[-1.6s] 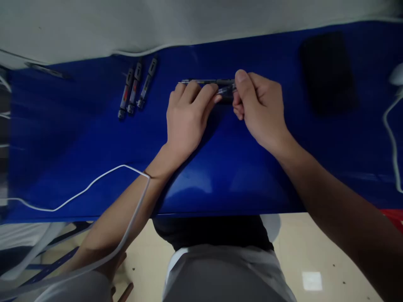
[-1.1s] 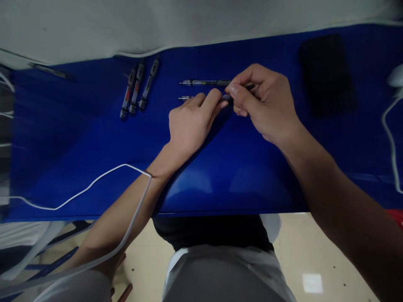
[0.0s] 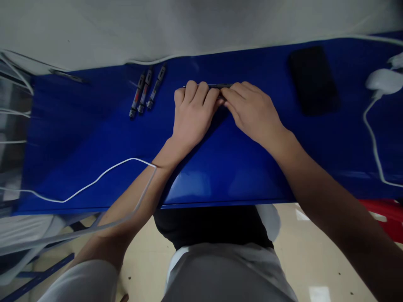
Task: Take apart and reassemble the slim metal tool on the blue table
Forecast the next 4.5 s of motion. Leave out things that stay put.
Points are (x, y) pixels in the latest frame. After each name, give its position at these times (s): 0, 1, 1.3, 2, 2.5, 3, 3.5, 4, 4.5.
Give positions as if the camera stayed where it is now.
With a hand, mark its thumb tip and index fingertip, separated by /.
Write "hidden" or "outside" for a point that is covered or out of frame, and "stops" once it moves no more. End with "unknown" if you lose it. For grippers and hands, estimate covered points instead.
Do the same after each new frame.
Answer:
slim metal pen-like tool: (222, 96) (217, 100) (217, 94) (203, 99) (195, 118) (201, 115) (215, 97) (213, 102) (224, 100)
left hand: (225, 99)/(218, 102) (216, 96)/(212, 107) (219, 98)/(213, 94) (181, 41)/(200, 59) (189, 47)/(172, 85) (177, 59)/(174, 93) (209, 77)/(212, 69) (210, 84)/(204, 101) (224, 106)/(218, 101)
right hand: (224, 100)/(220, 98) (226, 103)/(219, 102) (226, 97)/(220, 92) (211, 107)/(210, 118) (192, 120)/(205, 131) (204, 121)/(202, 116) (223, 105)/(225, 103) (220, 108)/(215, 105) (228, 103)/(228, 104)

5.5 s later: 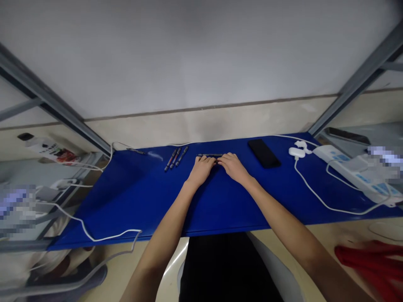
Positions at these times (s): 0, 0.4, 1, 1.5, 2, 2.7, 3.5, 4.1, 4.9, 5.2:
right hand: (218, 162)/(216, 162) (219, 163)/(217, 162) (217, 164)/(215, 167) (217, 163)/(215, 167) (222, 159)/(218, 162) (230, 152)/(230, 147) (228, 154)/(226, 154) (220, 158)/(219, 161) (226, 154)/(223, 155) (228, 154)/(225, 154)

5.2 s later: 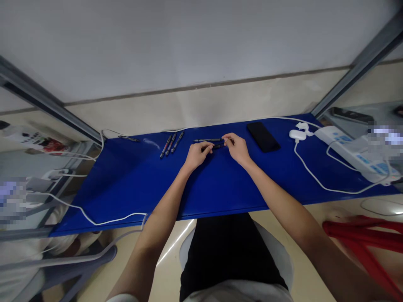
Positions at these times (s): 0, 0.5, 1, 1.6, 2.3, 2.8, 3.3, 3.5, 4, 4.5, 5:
left hand: (211, 146)/(214, 147) (213, 146)/(213, 147) (211, 145)/(214, 145) (212, 146)/(213, 145) (209, 140)/(206, 147) (214, 145)/(209, 150) (214, 141)/(214, 146) (212, 140)/(211, 147) (216, 145)/(217, 149) (218, 151)/(217, 148) (216, 148)/(216, 149)
right hand: (226, 138)/(222, 139) (216, 144)/(216, 147) (216, 143)/(215, 146) (216, 145)/(216, 148) (216, 145)/(213, 146) (215, 146)/(212, 148) (211, 148)/(212, 152) (211, 147)/(213, 155) (213, 143)/(217, 155) (213, 146)/(217, 156) (214, 145)/(216, 149)

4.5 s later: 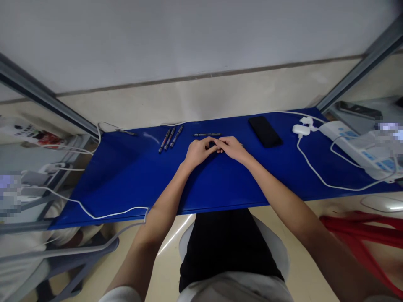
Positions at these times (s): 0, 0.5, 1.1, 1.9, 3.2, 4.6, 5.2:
slim metal pen-like tool: (225, 143) (221, 140) (216, 136) (215, 135) (215, 135) (224, 141) (224, 142)
left hand: (218, 146)/(217, 143) (216, 142)/(216, 144) (210, 136)/(210, 145) (209, 136)/(209, 146) (209, 136)/(207, 148) (212, 138)/(209, 150) (212, 139)/(209, 150)
right hand: (214, 140)/(217, 150) (214, 139)/(216, 144) (216, 135)/(219, 142) (218, 135)/(220, 140) (218, 135)/(220, 142) (216, 138)/(218, 145) (216, 139)/(219, 146)

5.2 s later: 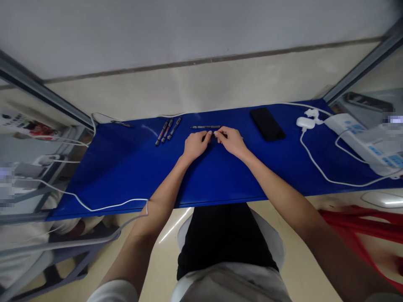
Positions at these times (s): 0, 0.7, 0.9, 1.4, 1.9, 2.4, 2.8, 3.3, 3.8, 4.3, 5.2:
left hand: (211, 132)/(208, 143) (212, 134)/(208, 144) (212, 134)/(207, 144) (210, 131)/(207, 143) (211, 129)/(209, 142) (214, 133)/(213, 138) (214, 134)/(214, 137) (215, 135)/(215, 138) (214, 134)/(213, 140) stops
right hand: (215, 131)/(218, 139) (212, 134)/(218, 143) (212, 134)/(218, 142) (213, 134)/(213, 136) (213, 131)/(214, 132) (217, 127)/(217, 129) (218, 126)/(218, 127) (217, 127)/(217, 128) (217, 125)/(218, 127) (217, 126)/(218, 127) (213, 129)/(215, 131)

